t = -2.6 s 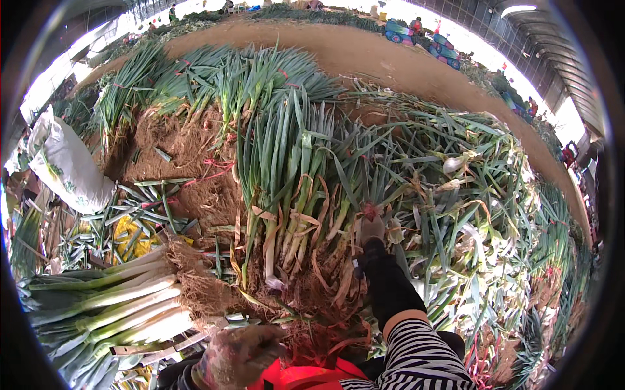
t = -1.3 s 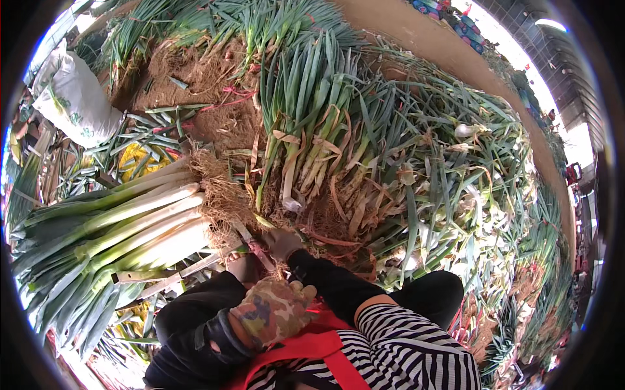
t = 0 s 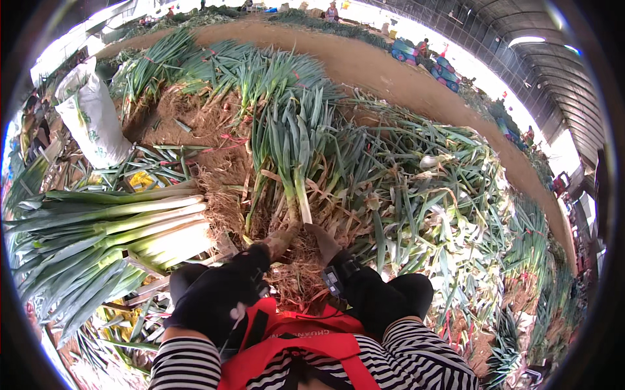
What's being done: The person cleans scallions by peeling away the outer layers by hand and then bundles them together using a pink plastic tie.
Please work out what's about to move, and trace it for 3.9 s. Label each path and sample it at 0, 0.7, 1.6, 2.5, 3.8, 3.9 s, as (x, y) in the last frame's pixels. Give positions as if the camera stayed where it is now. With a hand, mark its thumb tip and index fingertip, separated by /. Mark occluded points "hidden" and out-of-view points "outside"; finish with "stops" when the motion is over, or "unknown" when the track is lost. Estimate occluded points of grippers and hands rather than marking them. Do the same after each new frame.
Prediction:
large scallion with long white stalk: (300, 180) (312, 181) (329, 185) (344, 162) (288, 160) (286, 161)
left hand: (301, 229)/(293, 237) (311, 222)/(305, 224) (293, 200)/(293, 199) (325, 135)/(337, 136) (282, 140)/(295, 126) (278, 140)/(294, 124)
right hand: (307, 223)/(301, 228) (313, 235)/(311, 237) (379, 250)/(371, 250) (436, 255)/(450, 227) (352, 166)/(334, 170) (345, 167)/(329, 173)

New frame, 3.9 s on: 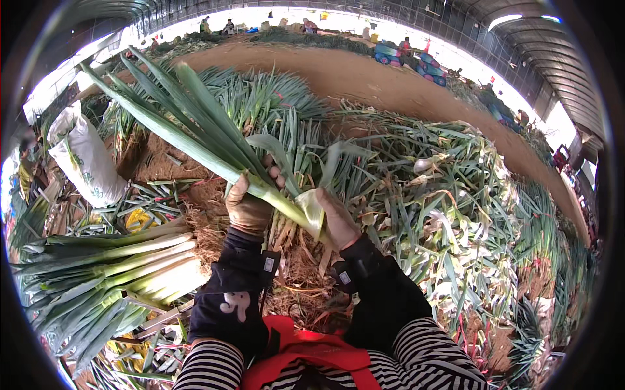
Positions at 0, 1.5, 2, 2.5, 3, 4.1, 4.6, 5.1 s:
large scallion with long white stalk: (264, 191) (217, 203) (219, 217) (215, 204) (200, 196) (230, 207) (200, 206) (181, 212)
outer scallion layer with two green leaves: (328, 175) (369, 258) (326, 277) (400, 273) hidden hidden hidden hidden
left hand: (241, 177)/(259, 156) (209, 171)/(211, 174) (207, 184)/(208, 185) (203, 178)/(205, 179) (174, 174)/(187, 159) (210, 186)/(235, 155) (155, 184)/(186, 152) (126, 200)/(146, 165)
right hand: (320, 191)/(306, 199) (363, 280)/(361, 286) (346, 320)/(349, 311) (429, 314)/(433, 305) (424, 173)/(427, 174) (297, 217)/(291, 223) (288, 258)/(283, 261) (289, 277)/(288, 274)

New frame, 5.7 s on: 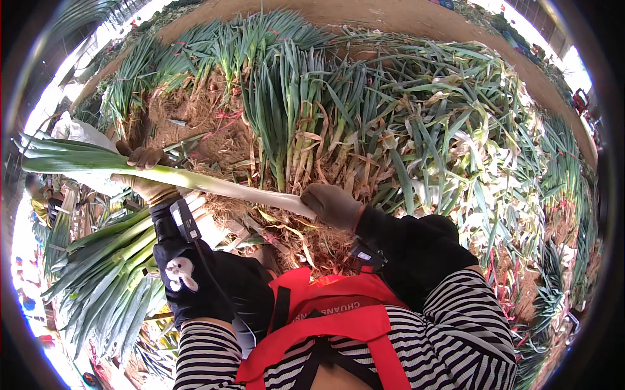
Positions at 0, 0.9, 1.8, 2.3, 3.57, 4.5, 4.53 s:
large scallion with long white stalk: (168, 175) (178, 167) (181, 150) (156, 169) (155, 178) (151, 178) (144, 182)
left hand: (113, 186)/(122, 139) (128, 154)/(156, 127) (145, 148)/(158, 133) (117, 171)/(126, 157) (114, 177)/(124, 162) (111, 181)/(119, 164) (109, 184)/(118, 167)
right hand: (306, 200)/(309, 199) (450, 108)/(426, 102) (325, 176)/(320, 145) (331, 119)/(344, 88) (343, 181)/(351, 174) (355, 192)/(367, 169) (350, 189)/(362, 165)

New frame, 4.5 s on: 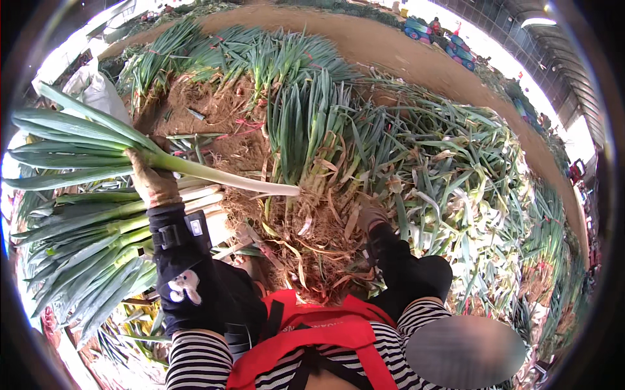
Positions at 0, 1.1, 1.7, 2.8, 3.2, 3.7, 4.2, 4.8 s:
large scallion with long white stalk: (168, 162) (139, 150) (115, 181) (127, 196) (134, 198) (132, 195) (133, 197) (147, 191)
left hand: (132, 149)/(143, 136) (126, 170)/(124, 159) (131, 199)/(120, 189) (122, 205)/(117, 189) (119, 201)/(118, 203) (129, 201)/(123, 188) (127, 205)/(121, 190) (141, 197)/(135, 187)
right hand: (352, 221)/(366, 202) (245, 158)/(245, 146) (201, 173)/(202, 164) (209, 173)/(208, 174) (209, 173)/(210, 174) (212, 177)/(208, 170) (213, 173)/(212, 167) (226, 163)/(226, 159)

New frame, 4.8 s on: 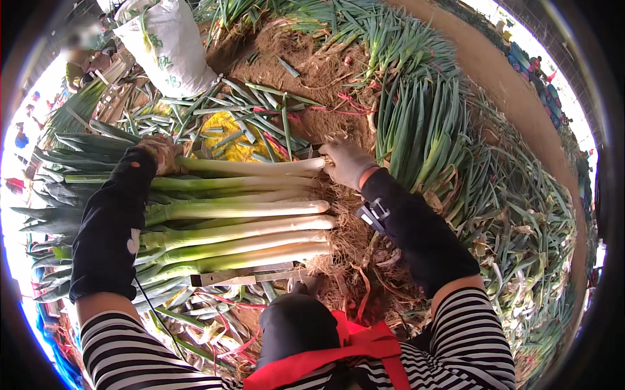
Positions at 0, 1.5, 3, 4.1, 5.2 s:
large scallion with long white stalk: (200, 166) (179, 175) (184, 171) (171, 173) (171, 173)
left hand: (188, 166)/(181, 146) (164, 183)/(156, 160) (172, 178)/(164, 159) (185, 228)/(182, 193) (176, 218)/(166, 211)
right hand: (327, 164)/(327, 156) (295, 171)/(295, 169) (309, 159)/(308, 154) (305, 215)/(305, 190) (333, 185)/(335, 177)

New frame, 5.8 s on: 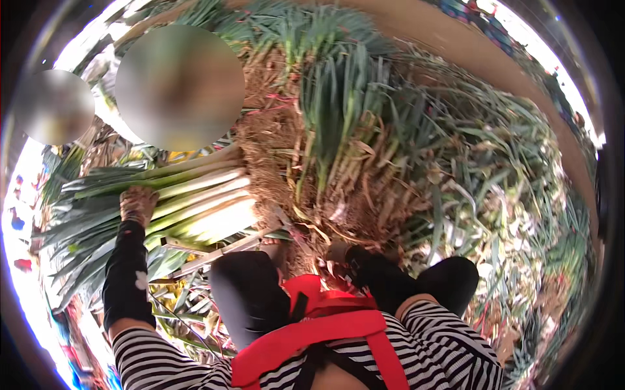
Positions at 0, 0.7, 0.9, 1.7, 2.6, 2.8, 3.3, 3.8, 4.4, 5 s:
scallion with yellowish outer leaf: hidden hidden hidden hidden (386, 154) (376, 143) (370, 136) (328, 129) (291, 141) (343, 156)
yellowish scallion leaf: hidden hidden hidden hidden hidden hidden (357, 82) (374, 128) hidden hidden
left hand: (155, 198)/(151, 191) (298, 199)/(311, 203) (350, 266)/(349, 251) (344, 259)/(335, 241) (371, 130)/(378, 140) (370, 125)/(374, 122) (366, 133)/(366, 123) (304, 103)/(334, 101) (261, 103)/(306, 83) (334, 116)/(370, 121)
right hand: (324, 259)/(330, 256) (327, 252)/(330, 249) (328, 237)/(323, 228) (329, 215)/(329, 212) (388, 240)/(368, 225) (370, 238)/(357, 224) (383, 161)/(372, 165) (395, 163)/(376, 169) (438, 163)/(448, 161) (370, 180)/(361, 175)

